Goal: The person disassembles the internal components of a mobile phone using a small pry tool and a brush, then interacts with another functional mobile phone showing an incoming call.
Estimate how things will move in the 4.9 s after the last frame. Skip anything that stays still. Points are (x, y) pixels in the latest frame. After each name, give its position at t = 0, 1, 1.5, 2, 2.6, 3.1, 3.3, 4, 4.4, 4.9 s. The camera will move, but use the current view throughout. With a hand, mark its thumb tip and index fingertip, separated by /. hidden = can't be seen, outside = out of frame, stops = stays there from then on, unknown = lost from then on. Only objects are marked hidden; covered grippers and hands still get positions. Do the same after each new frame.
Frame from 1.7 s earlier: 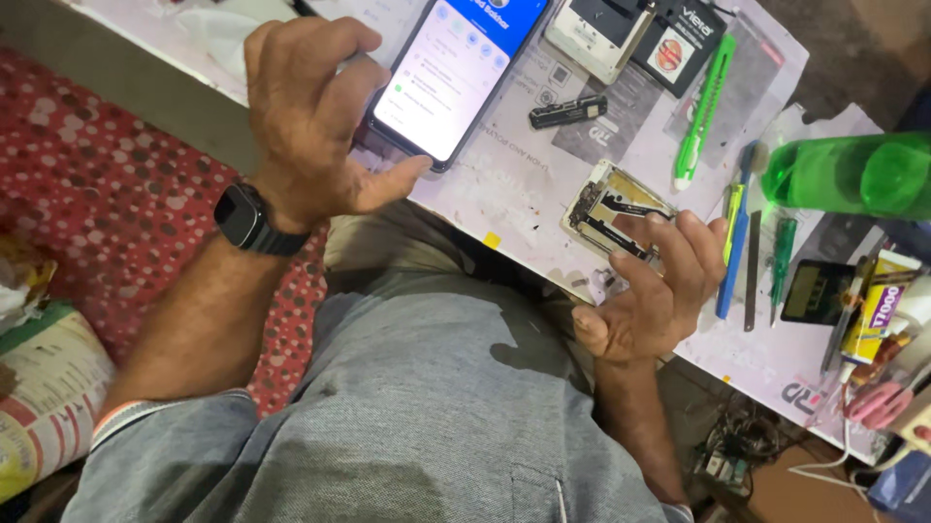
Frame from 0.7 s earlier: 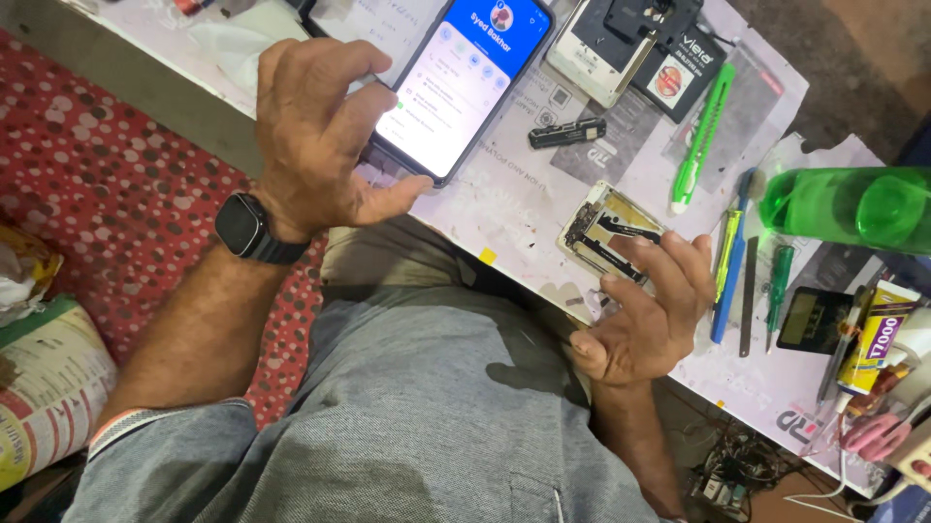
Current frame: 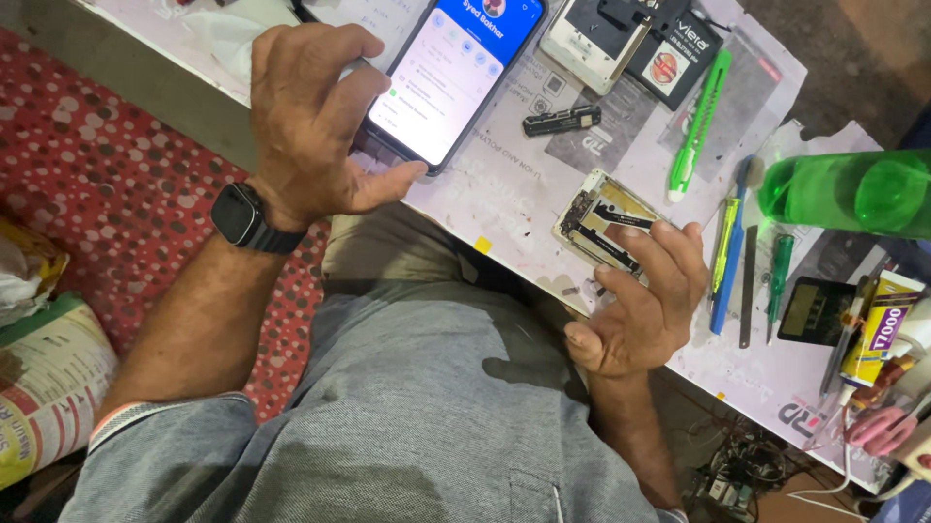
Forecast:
green utility knife: (700, 123) (700, 123) (700, 123) (700, 123) (700, 123) (715, 191) (719, 210) (722, 181) (713, 199) (706, 205)
smartphone with lit blue screen: (454, 70) (454, 70) (454, 70) (454, 70) (454, 70) (454, 70) (454, 70) (480, 40) (444, 81) (447, 89)
left hand: (418, 167)/(372, 87) (428, 178)/(377, 83) (415, 194)/(367, 74) (477, 273)/(425, 169) (544, 224)/(510, 235) (535, 222)/(504, 233) (530, 220)/(500, 230) (464, 131)/(413, 9) (416, 132)/(385, 20) (540, 230)/(576, 175)
right hand: (573, 333)/(601, 270) (656, 258)/(677, 272) (638, 250)/(662, 257) (678, 255)/(711, 263) (723, 205)/(741, 193) unknown

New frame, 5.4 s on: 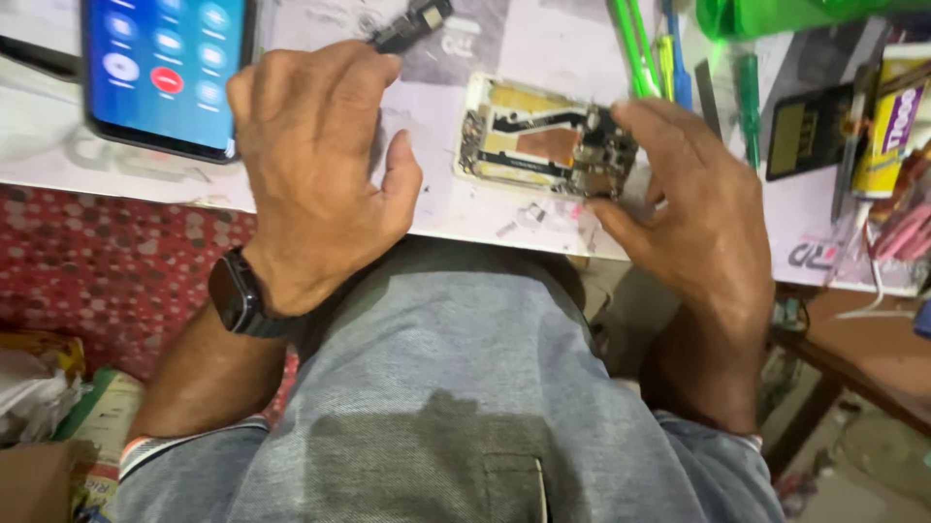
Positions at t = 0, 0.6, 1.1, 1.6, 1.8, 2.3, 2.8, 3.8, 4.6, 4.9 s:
green utility knife: (633, 44) (633, 44) (633, 44) (633, 44) (633, 44) (633, 44) (633, 44) (651, 6) (673, 19) (658, 5)
opened white phone chassis: (545, 138) (539, 148) (530, 137) (536, 137) (538, 146) (566, 139) (554, 131) stops
left hand: (394, 134)/(387, 67) (405, 77)/(409, 41) (421, 105)/(413, 62) (423, 136)/(414, 113) (430, 149)/(415, 134) (471, 185)/(443, 188) (479, 153)/(440, 167) (479, 152)/(449, 148) (476, 147)/(444, 144) (470, 150)/(440, 146)
right hand: (590, 204)/(621, 107) (583, 215)/(619, 129) (592, 170)/(622, 141) (549, 195)/(583, 185) (552, 201)/(587, 188) (588, 180)/(622, 167) (776, 72)/(800, 66) (655, 41)/outside (671, 43)/(694, 1) (679, 73)/(682, 2)

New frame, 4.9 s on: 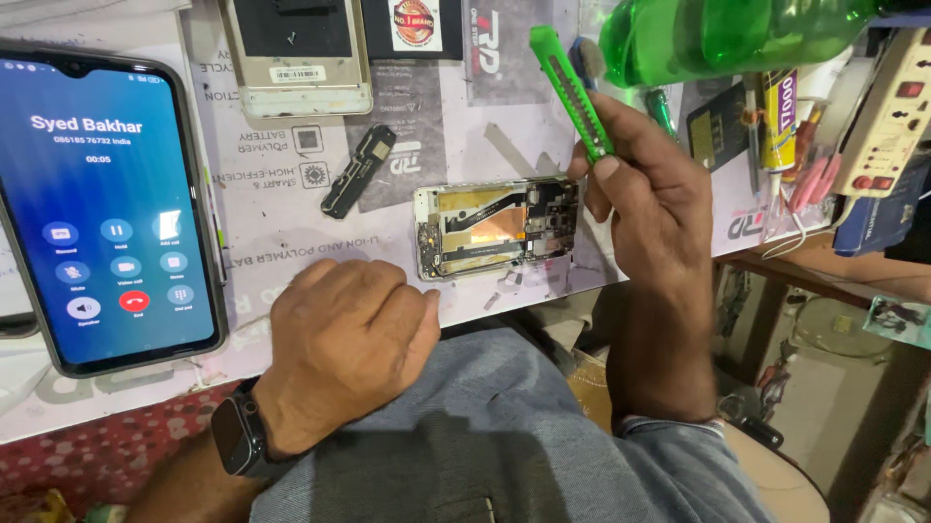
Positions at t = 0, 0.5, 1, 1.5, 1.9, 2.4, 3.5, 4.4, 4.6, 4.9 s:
green utility knife: (573, 99) (548, 120) (492, 126) (501, 124) stops
blue toothbrush: (586, 64) (586, 64) (586, 64) (586, 64) (609, 122) (815, 187) (778, 65) (780, 147) (770, 156) (722, 137)
green spray bottle: (720, 38) (720, 38) (720, 38) (720, 38) (720, 38) (720, 38) (619, 70) (643, 62) stops
left hand: (435, 300)/(407, 313) (442, 305)/(413, 316) (442, 301)/(413, 320) (447, 299)/(417, 322) (446, 301)/(418, 322) (448, 304)/(420, 322) (448, 306)/(420, 326) (442, 297)/(415, 315) (442, 306)/(415, 327) (525, 350)/(510, 354)
right hand: (608, 170)/(597, 104) (596, 165)/(588, 123) (576, 158)/(570, 133) (639, 152)/(645, 125) (626, 172)/(638, 130) (769, 198)/(788, 189) (728, 46)/(812, 40) (775, 149)/(766, 89) (753, 183)/(800, 100) (718, 196)/(788, 97)

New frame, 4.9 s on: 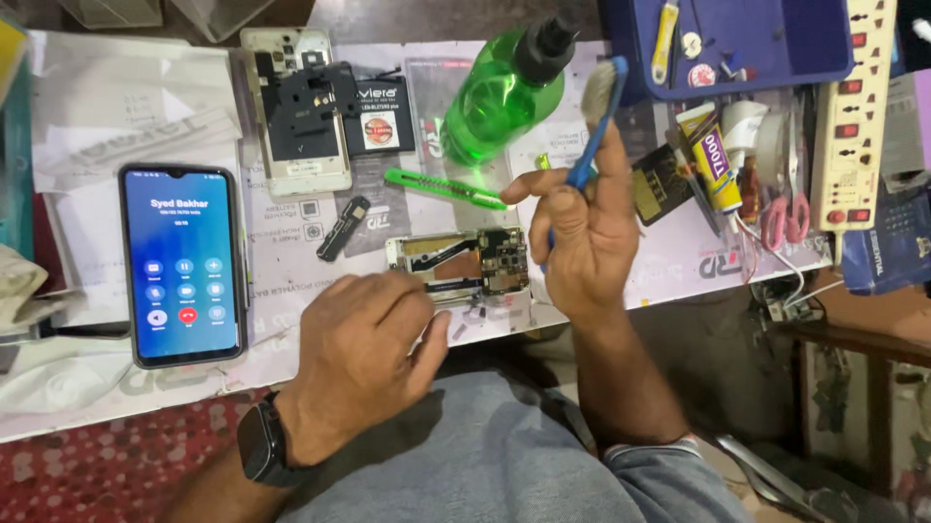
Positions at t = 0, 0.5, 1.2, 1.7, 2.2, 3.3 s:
blue toothbrush: (585, 160) (618, 167) (571, 235) (405, 332) (325, 322) (489, 248)
green spray bottle: (502, 96) (567, 93) (515, 154) hidden hidden hidden
left hand: (443, 311)/(425, 307) (608, 3)/(605, 4) (517, 65)/(520, 103) (386, 323)/(358, 314) (384, 324)/(335, 266) (406, 327)/(358, 246)
right hand: (566, 189)/(604, 123) (570, 173)/(630, 97) (559, 219)/(588, 137) (503, 313)/(486, 285) (467, 283)/(418, 282) (564, 251)/(563, 231)

